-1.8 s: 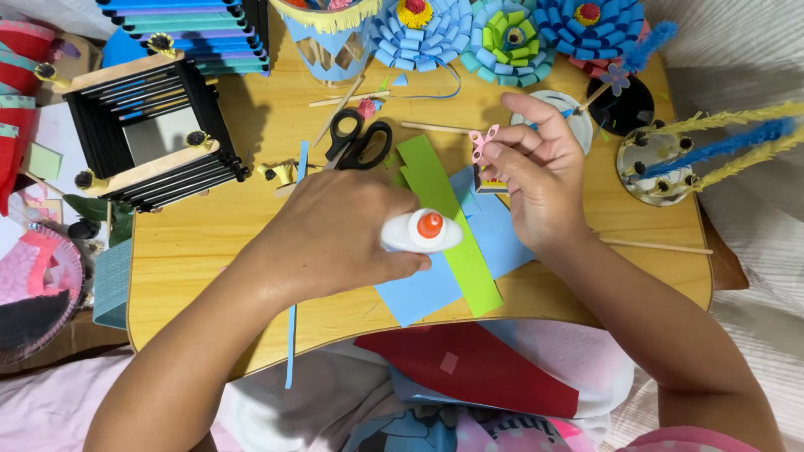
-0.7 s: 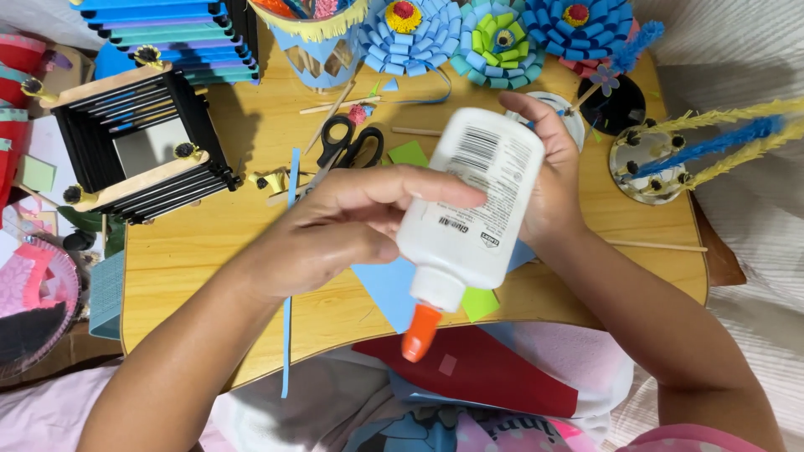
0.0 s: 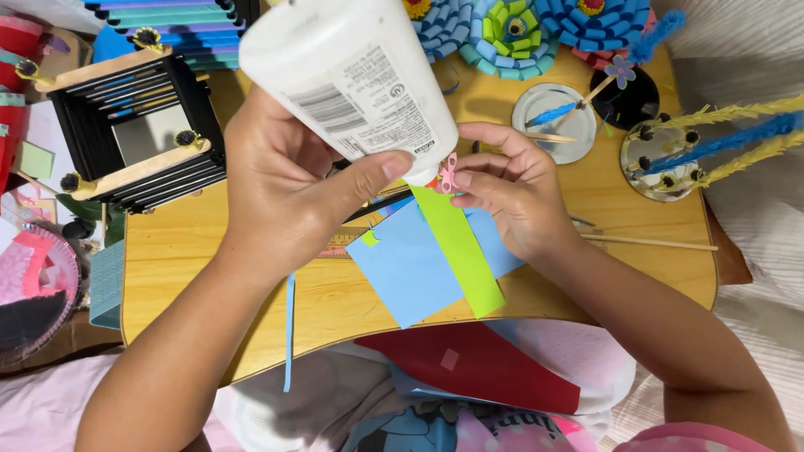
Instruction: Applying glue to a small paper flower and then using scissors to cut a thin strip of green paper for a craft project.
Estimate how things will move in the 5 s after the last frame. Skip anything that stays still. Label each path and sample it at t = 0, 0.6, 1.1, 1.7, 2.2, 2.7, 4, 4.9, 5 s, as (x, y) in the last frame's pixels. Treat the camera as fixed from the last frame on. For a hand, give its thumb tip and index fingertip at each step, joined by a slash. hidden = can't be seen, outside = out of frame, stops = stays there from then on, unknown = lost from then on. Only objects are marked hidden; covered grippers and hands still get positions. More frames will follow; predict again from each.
white glue bottle with orange cap: (354, 85) (383, 99) (381, 95) (364, 88) (359, 86) (360, 88) (360, 91) (367, 95) (365, 95)
small pink paper flower: (448, 173) (439, 194) stops
left hand: (404, 164)/(358, 78) (422, 167)/(375, 92) (421, 162)/(378, 86) (404, 135)/(367, 87) (401, 131)/(367, 80) (401, 134)/(366, 83) (402, 135)/(359, 84) (409, 141)/(367, 89) (409, 141)/(367, 89)
right hand: (455, 179)/(457, 132) (442, 198)/(455, 140) (441, 202)/(457, 139) (442, 202)/(453, 140) (446, 197)/(442, 170) (443, 201)/(445, 179) (440, 198)/(443, 167) (438, 204)/(449, 139) (438, 205)/(447, 140)

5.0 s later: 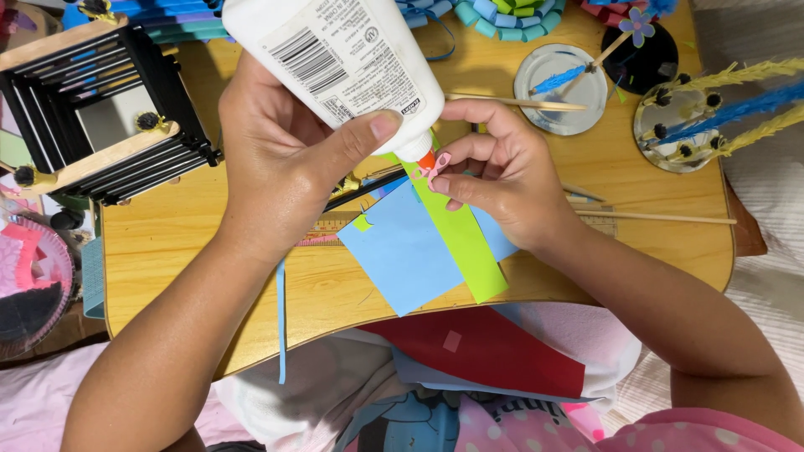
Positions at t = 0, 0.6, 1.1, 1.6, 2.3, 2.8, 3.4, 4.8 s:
white glue bottle with orange cap: (339, 65) (340, 65) (335, 60) (326, 55) (326, 55) (319, 72) (330, 94) (342, 143)
small pink paper flower: (433, 168) (432, 170) (434, 167) (432, 167) (432, 165) (444, 150) (471, 145) (466, 162)
left hand: (392, 118)/(341, 59) (393, 115)/(341, 57) (388, 108)/(340, 58) (375, 97)/(330, 46) (377, 95)/(328, 49) (385, 124)/(341, 79) (374, 147)/(343, 68) (370, 188)/(365, 117)
right hand: (433, 187)/(440, 114) (439, 174)/(440, 116) (438, 171)/(439, 114) (439, 165)/(442, 111) (438, 163)/(443, 106) (453, 151)/(458, 92) (486, 136)/(472, 89) (484, 153)/(470, 103)

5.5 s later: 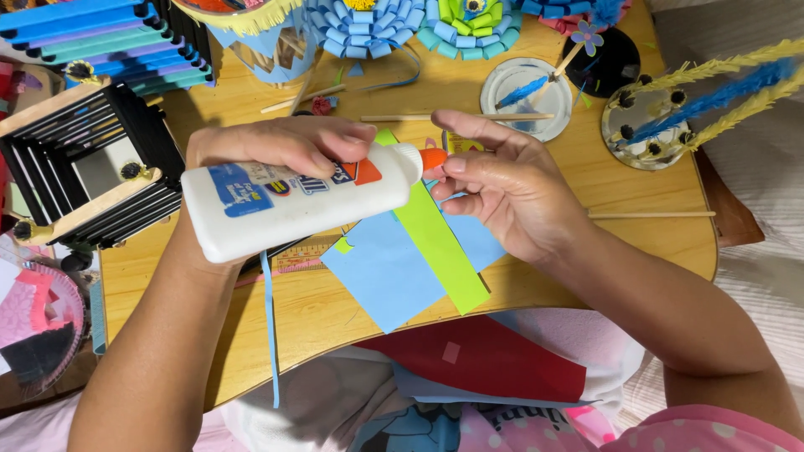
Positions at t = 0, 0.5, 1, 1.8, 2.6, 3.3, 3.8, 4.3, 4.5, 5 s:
white glue bottle with orange cap: (304, 195) (309, 220) (256, 152) (106, 119) (146, 91) (191, 113) stops
small pink paper flower: (433, 173) (436, 171) (428, 167) (428, 160) (429, 158) (461, 114) (486, 90) (541, 40) (519, 49) (481, 77)
lime green paper strip: (430, 226) (430, 226) (430, 226) (430, 226) (430, 226) (431, 235) (450, 222) (387, 183) (367, 219) (390, 207)
left hand: (324, 226)/(327, 173) (320, 234)/(340, 205) (303, 187)/(269, 115) (221, 127)/(220, 125) (236, 117)/(231, 107) (402, 226)/(435, 189) (409, 203)/(411, 216) (369, 157)/(386, 165) (356, 192)/(378, 184) (348, 211)/(351, 221)
right hand: (449, 169)/(437, 117) (447, 170)/(437, 116) (441, 173)/(437, 110) (437, 166)/(436, 106) (442, 159)/(437, 109) (476, 112)/(481, 64) (521, 75)/(508, 47) (592, 36)/(570, 6) (575, 44)/(554, 8) (541, 65)/(519, 21)

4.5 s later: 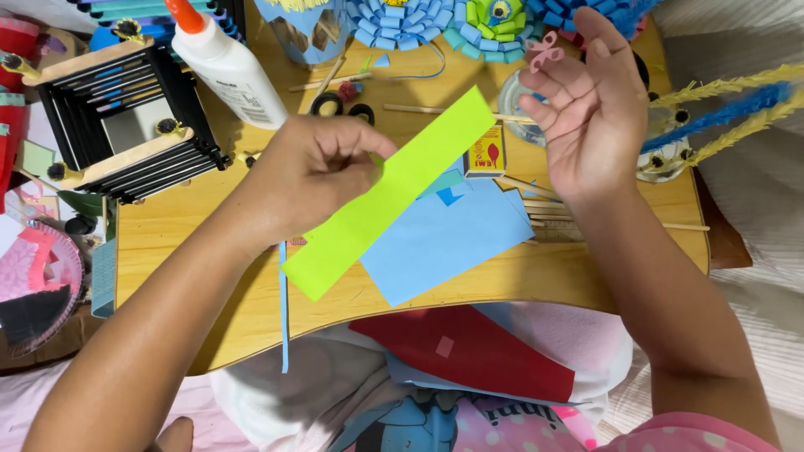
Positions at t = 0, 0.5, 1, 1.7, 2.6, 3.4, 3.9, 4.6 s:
small pink paper flower: (544, 51) (507, 74) (475, 130) (475, 157) (463, 200) (468, 206) (459, 200) (453, 193)
lime green paper strip: (389, 195) (415, 182) (418, 219) (385, 244) stops
left hand: (380, 169)/(401, 164) (372, 184)/(376, 193) (415, 244)/(392, 266) (440, 154)/(443, 170) (458, 188)/(465, 192) (467, 194)/(467, 198) (456, 186)/(458, 201) (445, 176)/(450, 189)
right hand: (598, 50)/(580, 18) (566, 65)/(547, 25) (516, 151)/(516, 89) (480, 164)/(496, 119) (494, 209)/(470, 206) (528, 203)/(499, 203) (441, 325)/(455, 227) (392, 336)/(388, 249)

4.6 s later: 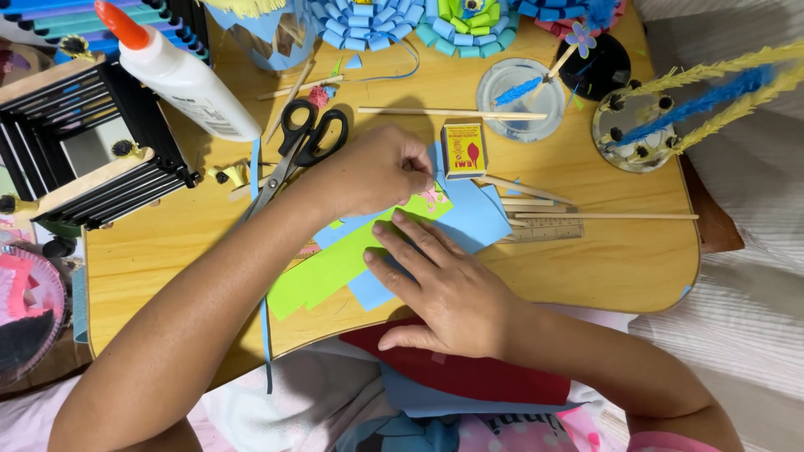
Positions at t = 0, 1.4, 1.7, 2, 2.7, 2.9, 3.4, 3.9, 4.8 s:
small pink paper flower: (433, 196) (433, 201) (436, 210) (423, 170) (408, 197) (406, 204) (406, 210) (403, 210) (404, 203)
lime green paper strip: (356, 251) (404, 221) (406, 229) (353, 238) (329, 245) (358, 216) (359, 220) (358, 220) (329, 253)
left hand: (425, 179)/(430, 192) (415, 261)/(376, 206) (398, 248)/(381, 217) (388, 212)/(382, 219) (363, 213)/(378, 226) (362, 221)/(366, 244) (362, 225)/(356, 252) (364, 225)/(351, 251) (367, 214)/(367, 229)
right hand: (378, 349)/(369, 259) (434, 307)/(437, 265) (490, 254)/(484, 224) (474, 207)/(466, 150) (416, 199)/(394, 131) (416, 209)/(394, 140) (413, 210)/(398, 139) (411, 211)/(396, 139) (412, 204)/(399, 137)

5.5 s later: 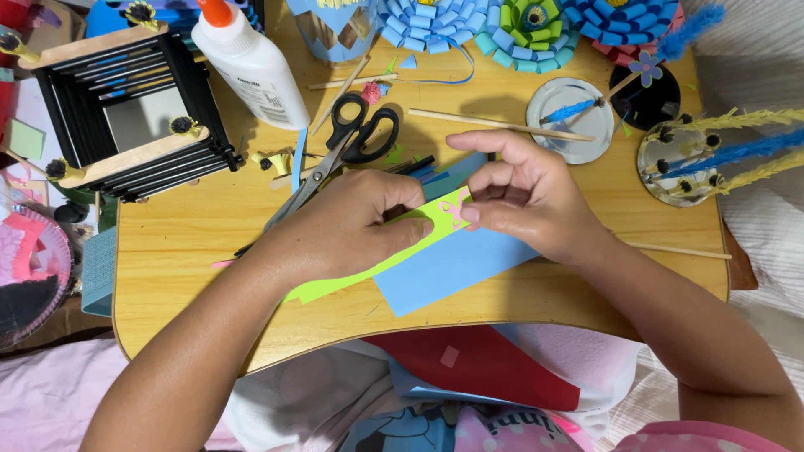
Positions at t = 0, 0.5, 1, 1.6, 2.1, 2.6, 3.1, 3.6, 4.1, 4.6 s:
small pink paper flower: (456, 210) (455, 205) (455, 207) (453, 198) (453, 199) (455, 193) (452, 152) (456, 149) (482, 145) (479, 145)
lime green paper strip: (396, 255) (395, 257) (394, 253) (394, 255) (395, 255) (382, 253) (398, 238) (406, 236) (423, 234) (425, 244)
left hand: (413, 218)/(415, 235) (428, 219)/(421, 229) (429, 206)/(430, 216) (441, 203)/(434, 213) (443, 200)/(440, 212) (429, 197)/(430, 211) (435, 163)/(431, 179) (439, 157)/(434, 172) (453, 184)/(444, 196) (466, 197)/(444, 215)
right hand: (465, 215)/(451, 143) (455, 221)/(446, 147) (472, 193)/(449, 140) (451, 221)/(445, 148) (452, 221)/(446, 150) (478, 185)/(456, 140) (510, 124)/(499, 180) (460, 179)/(456, 180) (476, 160)/(474, 163) (473, 158)/(475, 166)

